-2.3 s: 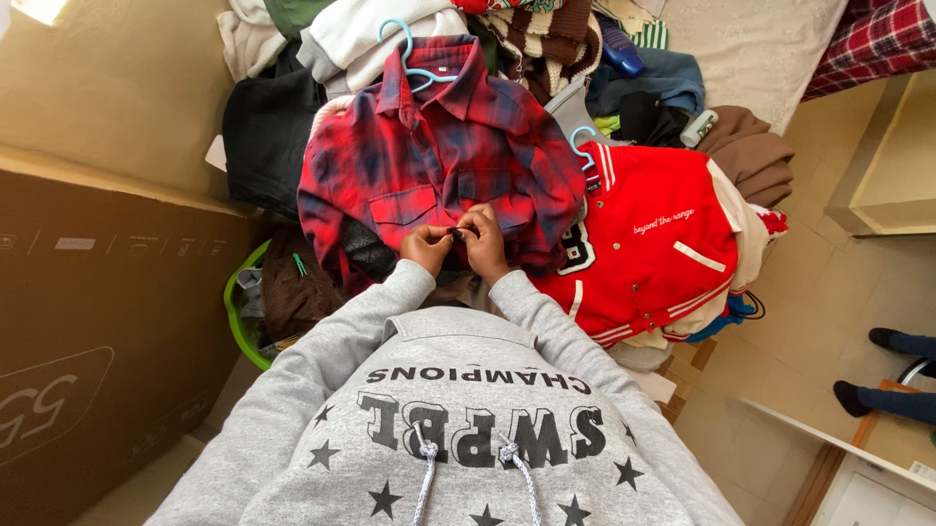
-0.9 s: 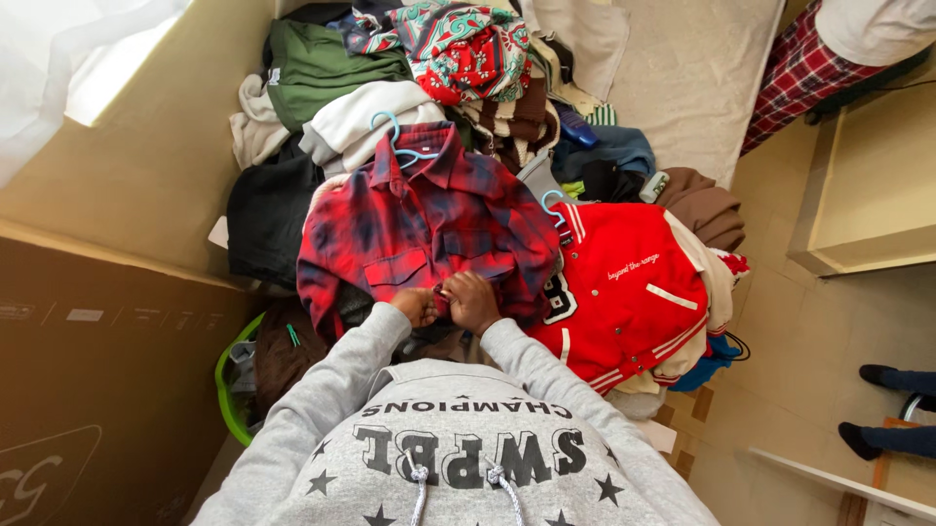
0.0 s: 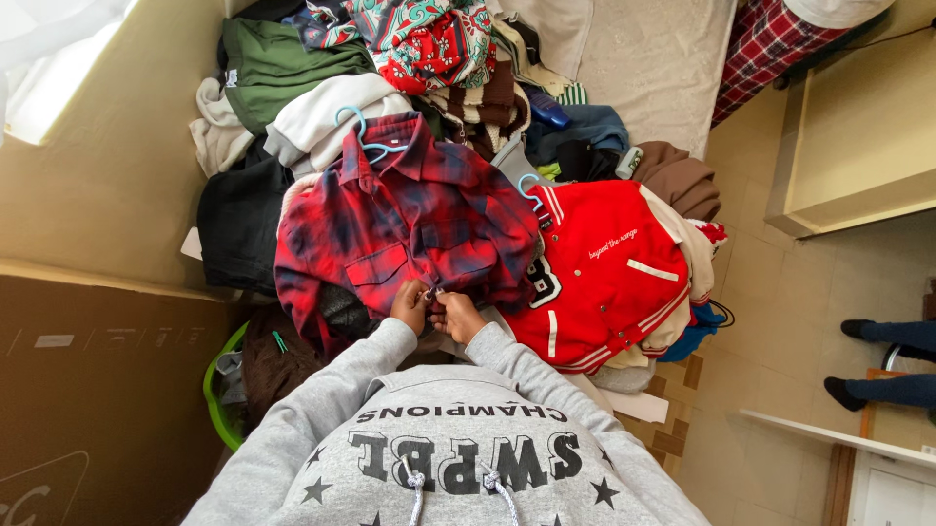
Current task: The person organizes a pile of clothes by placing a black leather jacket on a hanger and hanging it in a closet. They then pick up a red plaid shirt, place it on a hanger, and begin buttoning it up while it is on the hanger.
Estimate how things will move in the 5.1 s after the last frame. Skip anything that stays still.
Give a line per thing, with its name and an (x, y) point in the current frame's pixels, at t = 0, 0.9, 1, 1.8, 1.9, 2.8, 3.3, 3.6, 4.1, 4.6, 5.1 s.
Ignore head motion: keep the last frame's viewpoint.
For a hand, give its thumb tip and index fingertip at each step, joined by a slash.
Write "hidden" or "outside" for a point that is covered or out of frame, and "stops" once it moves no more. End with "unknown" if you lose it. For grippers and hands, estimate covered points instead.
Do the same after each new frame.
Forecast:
red plaid shirt: (404, 222) (404, 214) (404, 218) (404, 210) (406, 206) (395, 215) (399, 219) (402, 212) (403, 205) (404, 197) (401, 196)
left hand: (429, 295)/(427, 293) (434, 284)/(414, 277) (432, 283)/(417, 280) (429, 273)/(416, 249) (425, 263)/(420, 241) (419, 285)/(402, 277) (421, 292)/(406, 284) (426, 294)/(412, 291) (418, 293)/(408, 298) (419, 293)/(417, 290) (419, 290)/(418, 288)
right hand: (440, 289)/(433, 295) (465, 295)/(459, 283) (466, 295)/(460, 284) (446, 273)/(450, 260) (440, 269)/(444, 253) (442, 272)/(442, 265) (439, 283)/(437, 279) (446, 268)/(447, 268) (449, 268)/(450, 265) (432, 267)/(431, 263) (428, 267)/(427, 261)

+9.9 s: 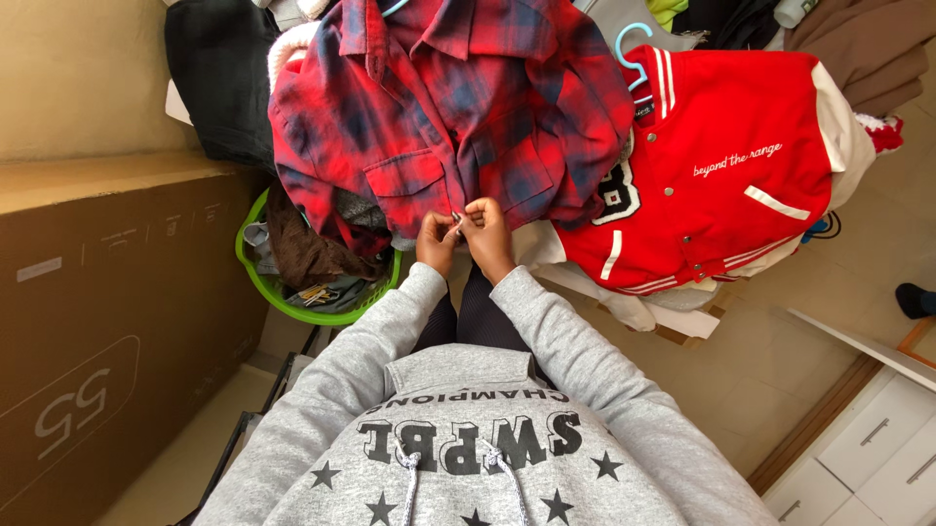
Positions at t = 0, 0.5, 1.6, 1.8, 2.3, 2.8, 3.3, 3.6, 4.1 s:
left hand: (460, 226)/(453, 222) (449, 216)/(454, 219) (456, 205)/(452, 205) (456, 207)/(452, 206) (448, 207)/(442, 208) (454, 168)/(451, 172) (434, 182)/(434, 182) (445, 182)/(441, 177) (449, 179)/(446, 173)
right hand: (463, 215)/(469, 210) (460, 217)/(467, 214) (467, 210)/(471, 209) (462, 212)/(462, 220) (464, 212)/(465, 215) (467, 168)/(471, 153) (480, 181)/(488, 178) (476, 180)/(480, 174) (465, 175)/(464, 165)

